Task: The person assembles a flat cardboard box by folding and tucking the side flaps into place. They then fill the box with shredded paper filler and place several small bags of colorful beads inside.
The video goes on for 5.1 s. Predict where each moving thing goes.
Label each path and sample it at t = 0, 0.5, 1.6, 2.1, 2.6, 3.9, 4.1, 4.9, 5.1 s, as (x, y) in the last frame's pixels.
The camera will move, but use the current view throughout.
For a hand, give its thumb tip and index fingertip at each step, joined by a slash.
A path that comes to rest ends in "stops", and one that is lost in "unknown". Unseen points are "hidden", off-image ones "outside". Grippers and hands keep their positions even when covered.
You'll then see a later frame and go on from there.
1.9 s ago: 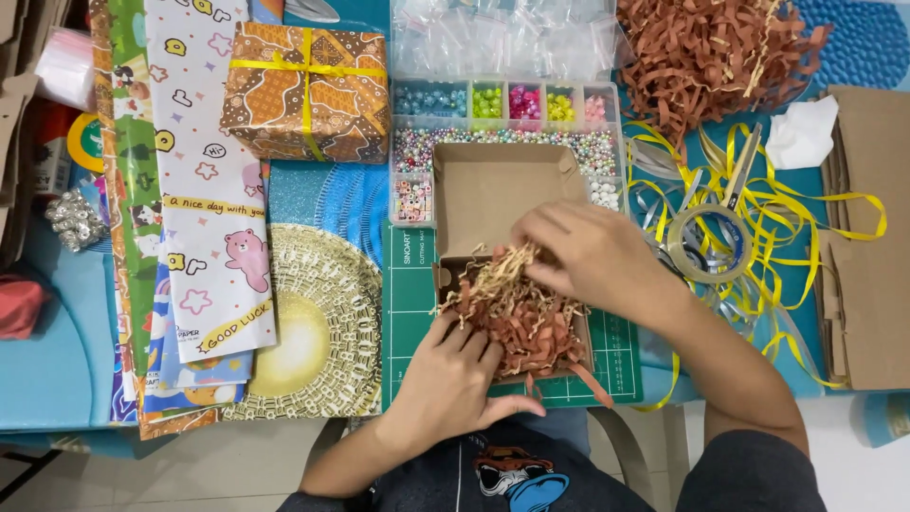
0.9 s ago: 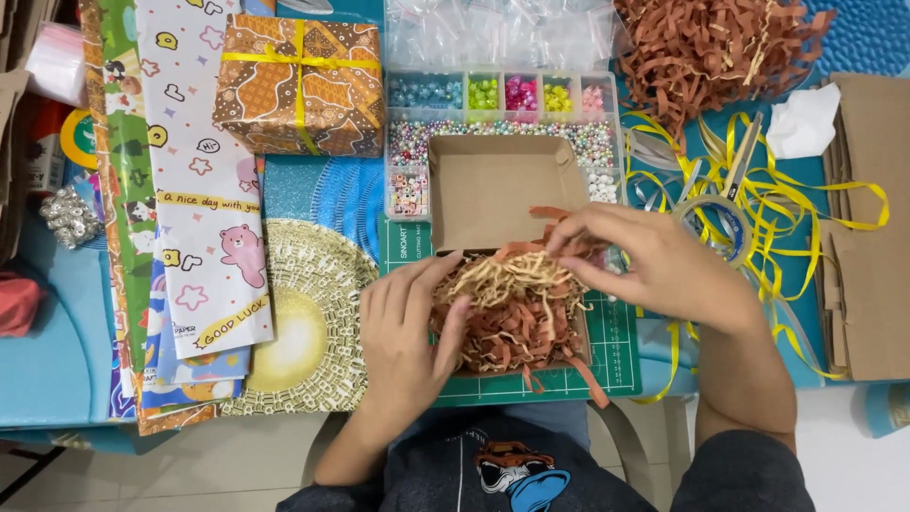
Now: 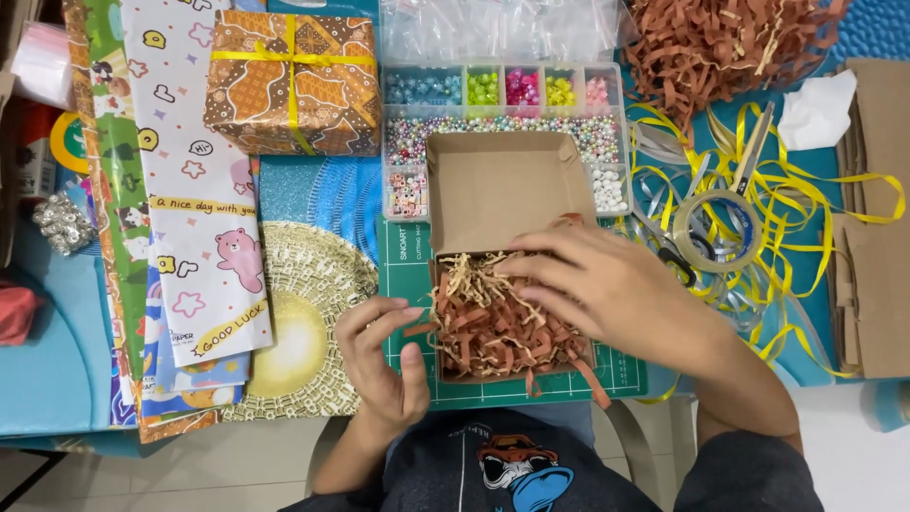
left hand: (406, 346)/(412, 313) (412, 342)/(413, 311) (500, 382)/(514, 384) (449, 360)/(434, 330) (433, 346)/(426, 301) (446, 342)/(457, 337) (448, 345)/(458, 337) (508, 424)/(494, 359) (500, 433)/(483, 362)
right hand: (526, 294)/(503, 270) (568, 258)/(558, 262) (559, 393)/(553, 390) (545, 370)/(522, 338) (465, 343)/(469, 329) (552, 369)/(527, 358) (562, 361)/(539, 340) (528, 310)/(531, 266) (513, 373)/(504, 339)

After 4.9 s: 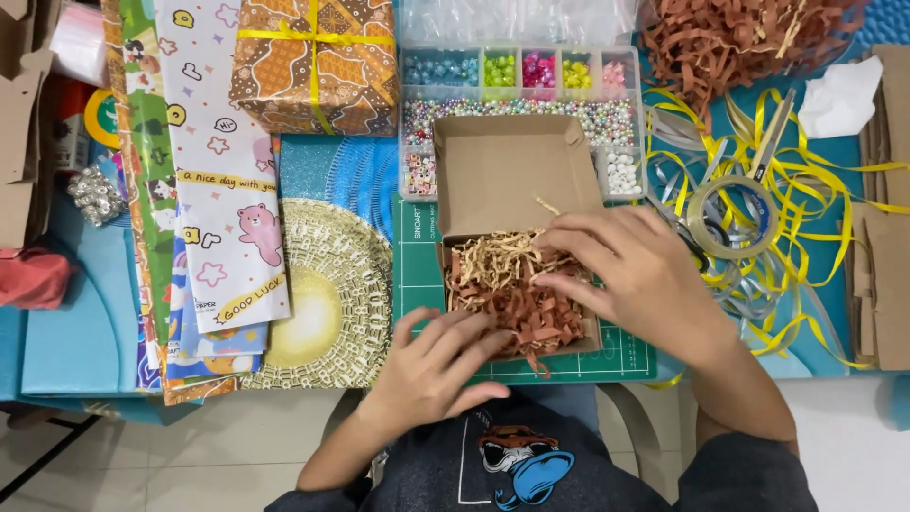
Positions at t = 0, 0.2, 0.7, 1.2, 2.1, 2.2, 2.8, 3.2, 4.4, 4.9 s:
left hand: (515, 394)/(502, 331) (506, 402)/(491, 335) (504, 388)/(497, 324) (480, 337)/(454, 270) (534, 385)/(496, 303) (533, 383)/(499, 297) (526, 388)/(502, 327) (532, 383)/(494, 355) (511, 359)/(506, 314) (471, 342)/(488, 310)
right hand: (537, 284)/(541, 240) (521, 346)/(512, 315) (540, 355)/(525, 325) (501, 338)/(481, 304) (560, 311)/(535, 284) (563, 303)/(540, 281) (554, 307)/(514, 279) (519, 325)/(477, 297) (550, 375)/(539, 371) (505, 340)/(511, 335)

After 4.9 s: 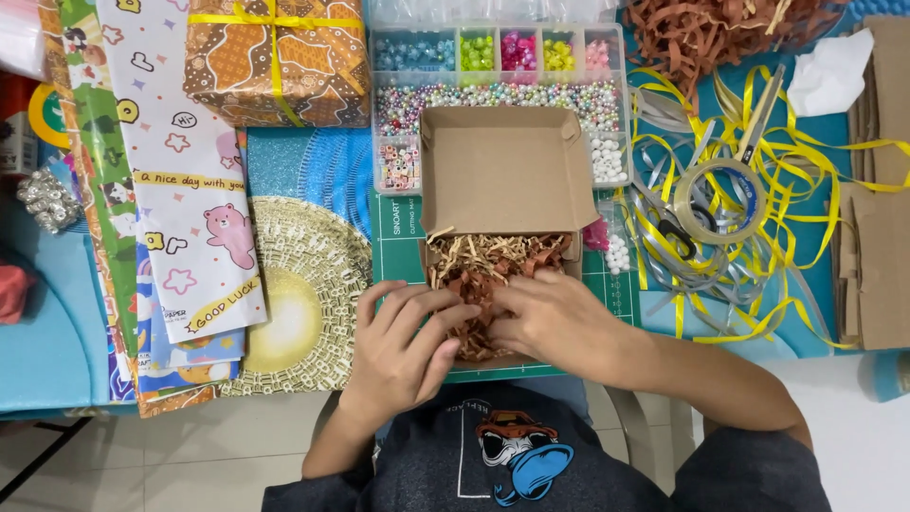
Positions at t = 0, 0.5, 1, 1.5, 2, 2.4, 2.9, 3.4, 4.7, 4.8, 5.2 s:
small brown cardboard box with lid: (503, 235) (503, 235) (503, 235) (503, 235) (503, 235) (503, 235) (493, 241) (455, 214) (447, 233) stops
bunch of brown and tan shredded paper: (495, 294) (509, 297) (498, 301) (494, 305) (498, 303) (496, 301) (465, 296) stops
small bag of hot pink beads: (594, 233) (594, 233) (594, 233) (594, 233) (594, 233) (594, 233) (594, 233) (601, 239) (594, 261) (586, 272) (497, 263)
left hand: (455, 347)/(473, 310) (544, 375)/(522, 305) (473, 346)/(482, 285) (422, 324)/(393, 260) (422, 298)/(420, 237) (448, 330)/(446, 290) (468, 324)/(453, 285) (457, 321)/(443, 290) (397, 310)/(361, 245) (397, 314)/(361, 245) (400, 305)/(354, 245)
right hand: (492, 336)/(499, 331) (558, 295)/(538, 282) (515, 294)/(495, 272) (457, 286)/(438, 262) (473, 300)/(453, 278) (507, 354)/(478, 329) (590, 240)/(611, 203) (594, 228)/(590, 201) (614, 257)/(612, 247) (593, 263)/(586, 253) (503, 253)/(495, 232)

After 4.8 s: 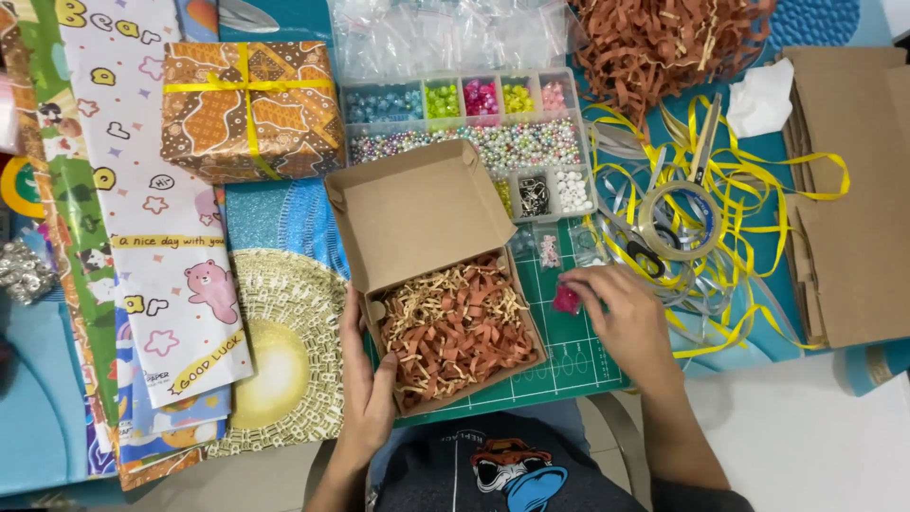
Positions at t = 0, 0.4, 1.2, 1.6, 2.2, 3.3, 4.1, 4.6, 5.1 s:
small bag of hot pink beads: (567, 296) (483, 295) stops
small bag of white beads: (587, 255) (587, 255) (587, 255) (596, 262) (599, 273) (400, 316) stops
small bag of blue beads: (523, 243) (523, 243) (523, 243) (523, 243) (523, 243) (523, 243) (523, 243) (539, 247) (556, 251)
right hand: (573, 287)/(566, 278) (488, 286)/(478, 267) (577, 233)/(573, 219) (584, 272)/(608, 249) (597, 278)/(606, 273) (393, 283)/(408, 283) (550, 250)/(542, 236) (518, 264)/(508, 238) (572, 243)/(568, 230)

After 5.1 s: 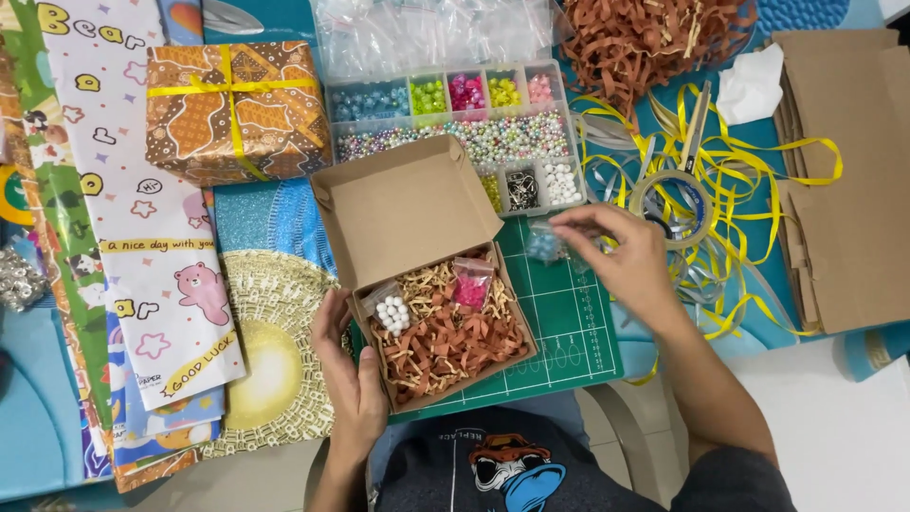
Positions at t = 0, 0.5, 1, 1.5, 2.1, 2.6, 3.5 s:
small bag of blue beads: (543, 243) (431, 345) (415, 362) stops
small bag of pale pink and white beads: (541, 243) (541, 243) (541, 243) (541, 243) (537, 247) (534, 278) (489, 341)
right hand: (559, 235)/(554, 222) (457, 349)/(449, 336) (417, 400)/(411, 382) (577, 240)/(576, 228) (537, 246)/(534, 242) (551, 284)/(553, 275) (593, 234)/(588, 221)

